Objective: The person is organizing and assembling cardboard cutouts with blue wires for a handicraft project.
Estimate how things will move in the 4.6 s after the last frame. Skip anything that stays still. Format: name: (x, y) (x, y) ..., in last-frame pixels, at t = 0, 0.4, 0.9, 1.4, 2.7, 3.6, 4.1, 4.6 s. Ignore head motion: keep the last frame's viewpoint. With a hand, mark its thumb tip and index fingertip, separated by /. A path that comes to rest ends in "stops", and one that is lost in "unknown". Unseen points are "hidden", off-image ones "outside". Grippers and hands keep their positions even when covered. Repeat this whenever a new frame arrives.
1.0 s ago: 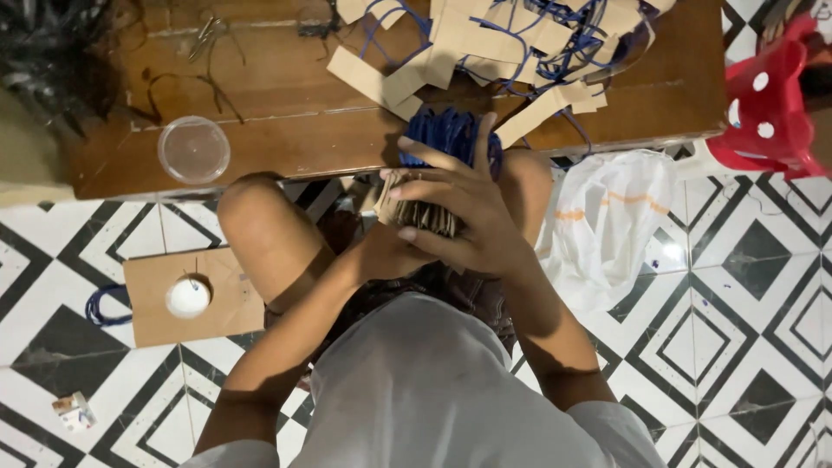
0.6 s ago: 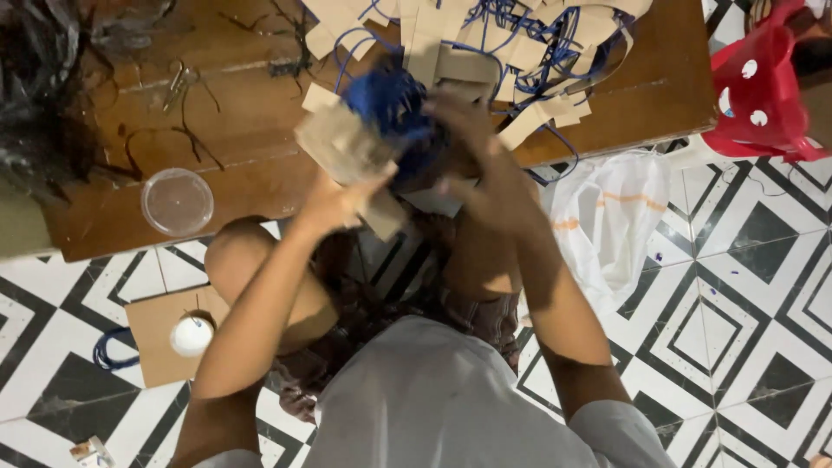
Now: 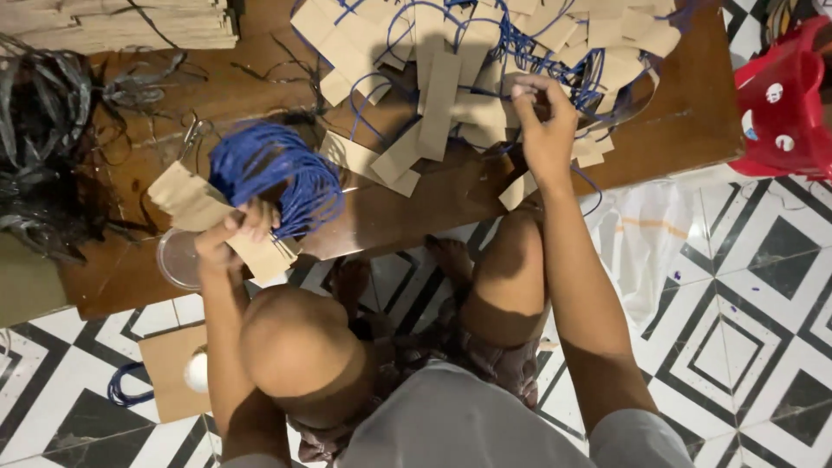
bundle of cardboard strips with blue cords: (241, 214) (151, 133) (281, 101) (306, 104) (261, 104) (253, 93) (247, 92) (256, 90)
cardboard strip with blue cord: hidden hidden hidden hidden hidden hidden (355, 46) (373, 82)
left hand: (229, 225)/(239, 212) (80, 105)/(107, 93) (305, 104)/(296, 68) (318, 93)/(314, 62) (260, 74)/(257, 53) (256, 73)/(244, 48) (232, 66)/(240, 42) (235, 68)/(245, 46)
right hand: (516, 96)/(516, 82) (464, 112)/(483, 82) (408, 151)/(408, 98) (424, 145)/(413, 114) (414, 148)/(390, 126) (389, 72)/(362, 37) (398, 55)/(391, 39) outside

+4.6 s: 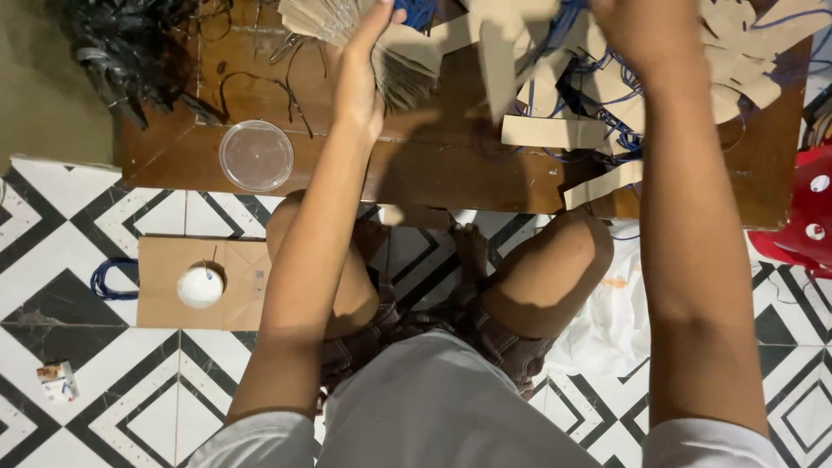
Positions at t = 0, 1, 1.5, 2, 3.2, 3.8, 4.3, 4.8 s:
bundle of cardboard strips with blue cords: (383, 42) (386, 55) (384, 55) (381, 52) (427, 76) (503, 102) (588, 125) (625, 154)
cardboard strip with blue cord: (498, 68) (443, 92) (443, 92) (443, 92) (541, 119) (549, 142) hidden hidden
cardboard strip with blue cord: hidden (519, 131) (467, 100) (469, 98) (565, 115) (552, 122) hidden hidden
left hand: (380, 14)/outside (370, 18)/(384, 9) (364, 16)/(357, 3) (372, 16)/(392, 16) (446, 47)/(460, 50) (545, 139)/(550, 89) (603, 196)/(627, 93) (601, 215)/(622, 166)
right hand: (566, 1)/outside (573, 41)/(565, 63) (523, 108)/(554, 87) (496, 88)/(494, 74) (590, 88)/(607, 47) (579, 83)/(586, 46) (604, 117)/(644, 62) (599, 147)/(661, 77)

